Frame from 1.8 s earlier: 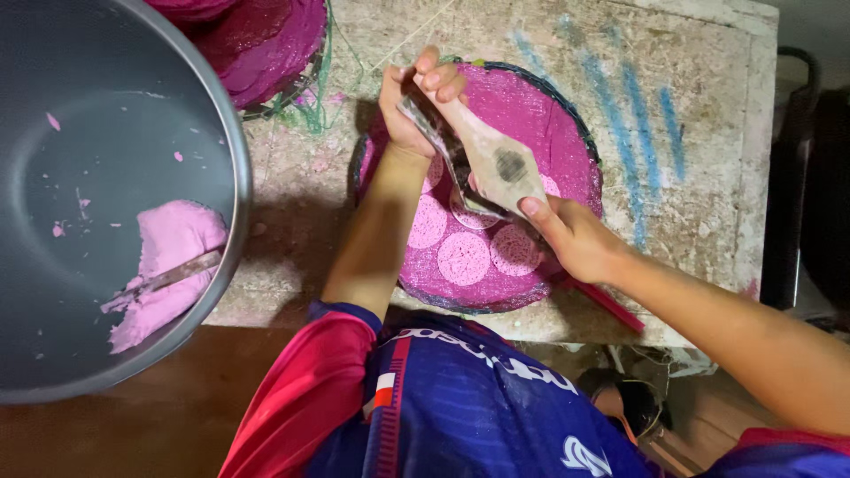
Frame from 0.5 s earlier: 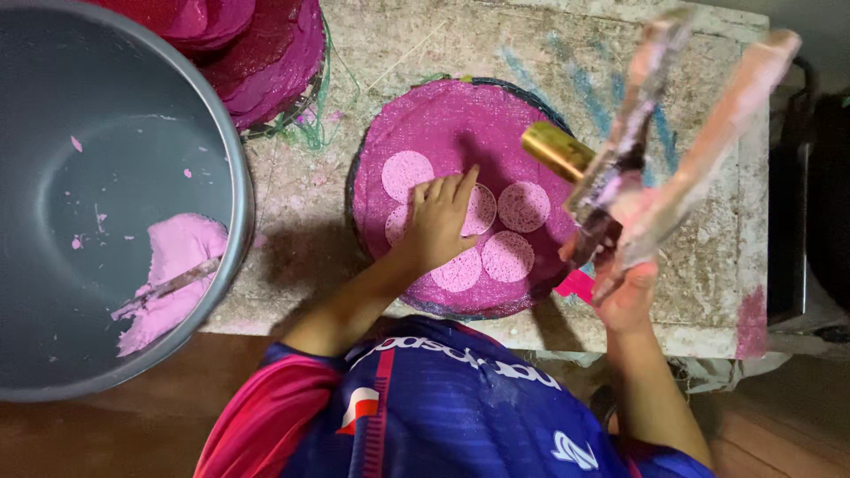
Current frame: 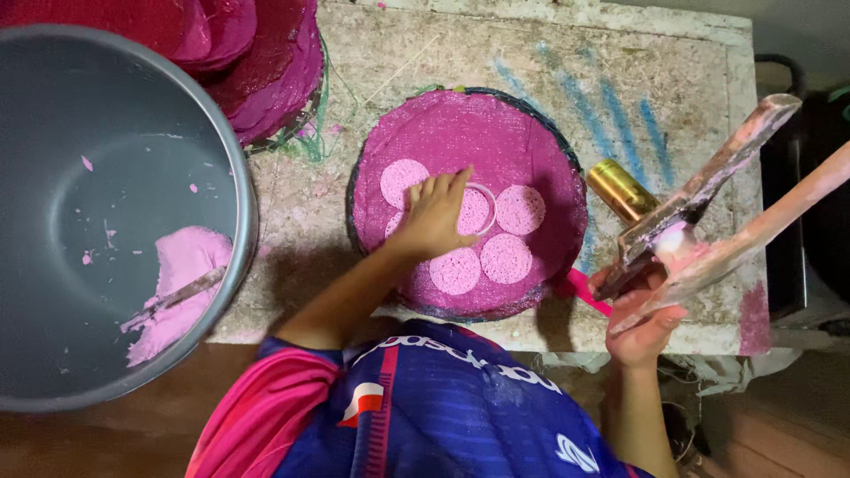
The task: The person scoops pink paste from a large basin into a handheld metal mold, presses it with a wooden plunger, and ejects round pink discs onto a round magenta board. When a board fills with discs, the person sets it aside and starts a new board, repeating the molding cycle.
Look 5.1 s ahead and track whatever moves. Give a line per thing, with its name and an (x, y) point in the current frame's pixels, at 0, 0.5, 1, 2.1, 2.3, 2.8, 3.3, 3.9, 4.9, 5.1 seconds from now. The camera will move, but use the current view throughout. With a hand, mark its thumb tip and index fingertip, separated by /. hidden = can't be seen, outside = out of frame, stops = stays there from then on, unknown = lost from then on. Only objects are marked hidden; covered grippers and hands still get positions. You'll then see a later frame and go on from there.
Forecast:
wooden dough press with brass cylinder: (677, 236) (655, 214) (626, 180) (491, 164) (474, 166) (482, 157) (489, 153) (483, 148) (646, 184) (565, 161)
round magenta board: (469, 203) (464, 187) (490, 185) (512, 147) stops
thin white ring: (469, 208) (445, 113) (424, 181) (463, 196) (463, 196) (463, 196) (463, 196) (463, 196) (478, 146) (477, 142)
left hand: (479, 240)/(466, 160) (386, 105)/(398, 89) (408, 222)/(408, 183) (362, 90)/(397, 106) (352, 102)/(383, 118) (369, 87)/(395, 110) (382, 93)/(402, 114) (374, 86)/(393, 95) (486, 183)/(482, 100) (506, 203)/(526, 104)
right hand: (688, 320)/(634, 254) (670, 295)/(618, 240) (647, 250)/(584, 217) (540, 175)/(560, 215) (517, 181)/(532, 207) (515, 176)/(533, 182) (521, 170)/(539, 187) (528, 167)/(524, 180) (662, 242)/(611, 234) (589, 245)/(576, 223)

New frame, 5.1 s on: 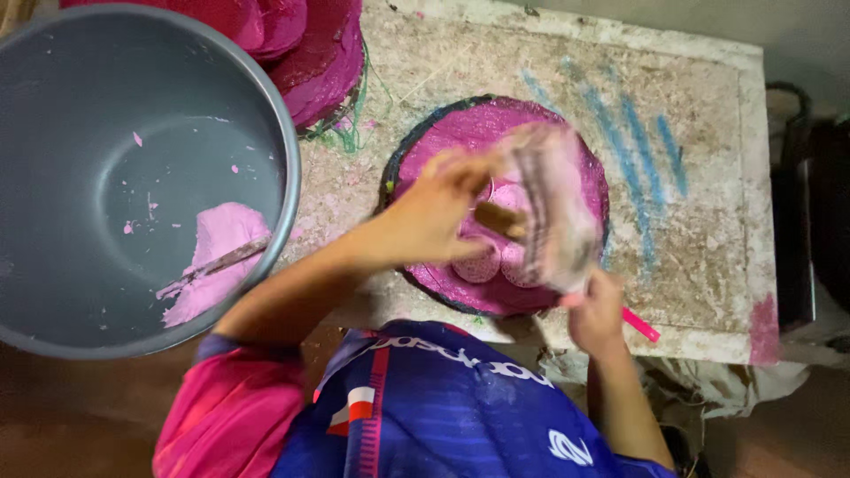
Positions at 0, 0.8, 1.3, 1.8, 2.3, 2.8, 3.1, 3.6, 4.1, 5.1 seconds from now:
wooden dough press with brass cylinder: (547, 212) (314, 381) (243, 245) (134, 234) (158, 242) (161, 246) (157, 243) (120, 209) (197, 197) (152, 198)
paste-covered knife: (216, 267) (216, 267) (216, 267) (301, 253) (295, 155) (302, 151) (316, 181) (294, 239) (196, 185) (158, 224)
lump of pink paste: (220, 258) (220, 258) (220, 258) (220, 258) (220, 258) (220, 258) (241, 252) (195, 268) (113, 302) (113, 302)
left hand: (485, 250)/(509, 161) (239, 362)/(244, 340) (231, 312)/(243, 285) (191, 273)/(176, 264) (195, 256)/(148, 240) (203, 248)/(173, 231) (201, 242)/(161, 224) (160, 222)/(114, 200) (222, 222)/(168, 176) (188, 225)/(140, 177)
right hand: (563, 299)/(555, 271) (421, 372)/(409, 337) (331, 17)/outside (358, 234)/(367, 212) (337, 151)/(329, 144) (352, 136)/(349, 138) (346, 176)/(340, 183) (334, 224)/(328, 221) (268, 153)/(271, 145) (223, 220)/(210, 206)

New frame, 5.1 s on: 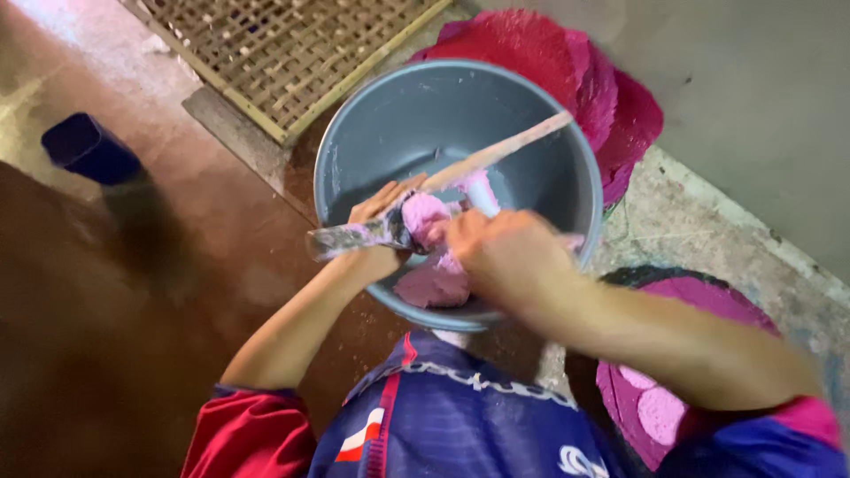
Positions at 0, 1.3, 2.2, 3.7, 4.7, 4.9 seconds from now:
wooden dough press with brass cylinder: (418, 203) (406, 204) (384, 195) (377, 144) (516, 387) (556, 390)
paste-covered knife: (445, 231) (442, 238) (421, 206) (414, 239) (445, 274) (445, 274)
left hand: (421, 231)/(426, 188) (423, 230)/(415, 181) (397, 212)/(390, 187) (397, 165)/(359, 117) (517, 379)/(517, 350) (543, 402)/(559, 373)
right hand: (474, 251)/(473, 237) (496, 259)/(488, 248) (497, 230)/(486, 216) (464, 276)/(458, 262) (559, 434)/(584, 432) (580, 446)/(645, 414)

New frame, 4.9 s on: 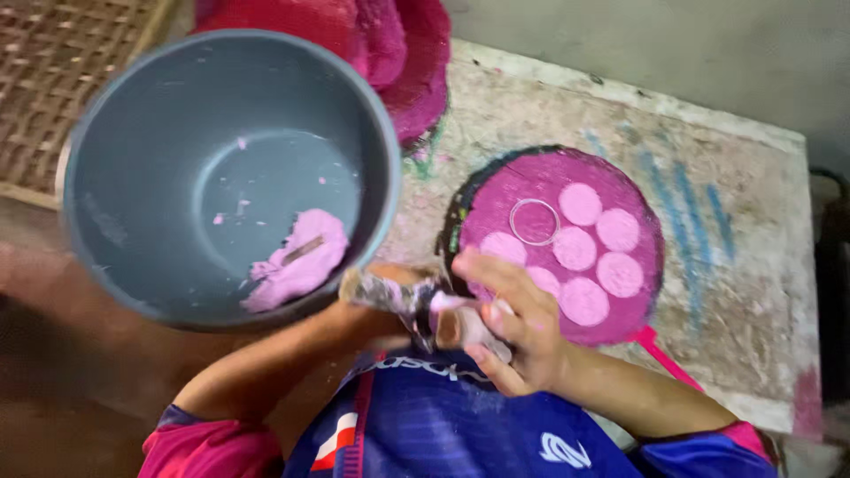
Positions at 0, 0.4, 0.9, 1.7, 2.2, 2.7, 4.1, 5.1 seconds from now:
wooden dough press with brass cylinder: (438, 316) (581, 258) (667, 246) (624, 266) (677, 259) (700, 251) (556, 237) (576, 226)
round magenta board: (560, 248) (560, 248) (549, 245) (578, 247) (573, 250) (552, 248) (570, 226) (570, 226)
left hand: (447, 328)/(453, 294) (503, 251)/(524, 207) (449, 237)/(442, 213) (530, 193)/(553, 164) (508, 233)/(487, 192) (479, 255)/(481, 235) (466, 156)/(481, 156) (491, 148)/(510, 146)
right hand: (467, 359)/(487, 307) (618, 356)/(580, 293) (687, 335)/(634, 277) (699, 294)/(646, 316) (772, 307)/(677, 284) (787, 316)/(663, 289) (608, 258)/(605, 308) (616, 244)/(612, 284)

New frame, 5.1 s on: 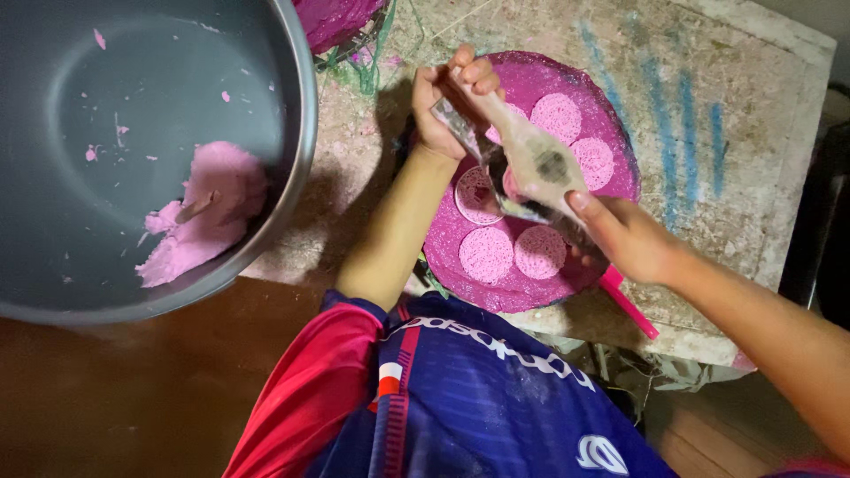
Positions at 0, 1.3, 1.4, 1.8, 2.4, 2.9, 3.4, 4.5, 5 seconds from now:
wooden dough press with brass cylinder: (531, 170) (648, 193) (653, 194) (557, 167) (459, 114) (471, 92) (484, 89) (613, 134) (615, 155)
thin white ring: (482, 195) (463, 157) (441, 139) (443, 138) (443, 138) (443, 138) (443, 138) (435, 128) (439, 122)
left hand: (434, 60)/(458, 58) (476, 182)/(438, 103) (459, 164)/(416, 81) (442, 82)/(464, 47) (327, 13)/(358, 36) outside/(378, 13) outside/(391, 15) (440, 159)/(410, 92) (443, 158)/(410, 87)
right hand: (573, 196)/(564, 234) (669, 278)/(622, 215) (670, 281)/(615, 228) (598, 206)/(552, 225) (502, 135)/(511, 176) (509, 116)/(522, 123) (518, 110)/(530, 136) (628, 202)/(581, 166) (627, 217)/(583, 181)

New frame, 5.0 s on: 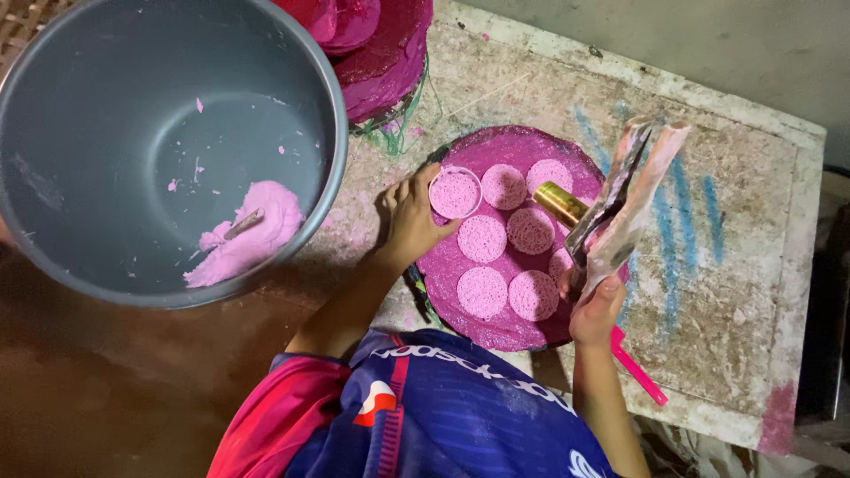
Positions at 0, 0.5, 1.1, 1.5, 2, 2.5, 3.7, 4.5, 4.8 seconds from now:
wooden dough press with brass cylinder: (608, 228) (613, 229) (610, 236) (607, 236) (604, 238) (605, 239) (659, 318) (674, 318) (674, 318)
thin white ring: (454, 193) (455, 197) (455, 197) (454, 197) (454, 196) (455, 196) (372, 269) hidden hidden
left hand: (460, 224)/(435, 166) (451, 195)/(442, 170) (438, 197)/(449, 182) (443, 196)/(450, 165) (453, 223)/(444, 150) (457, 225)/(447, 150) (414, 251)/(423, 241) (414, 236)/(401, 209) (409, 226)/(396, 208)
right hand: (620, 282)/(583, 250) (622, 285)/(589, 251) (622, 289)/(587, 260) (619, 289)/(586, 254) (616, 290)/(583, 255) (617, 290)/(589, 251) (641, 338)/(677, 358) (599, 237)/(616, 225) (600, 220)/(613, 220)

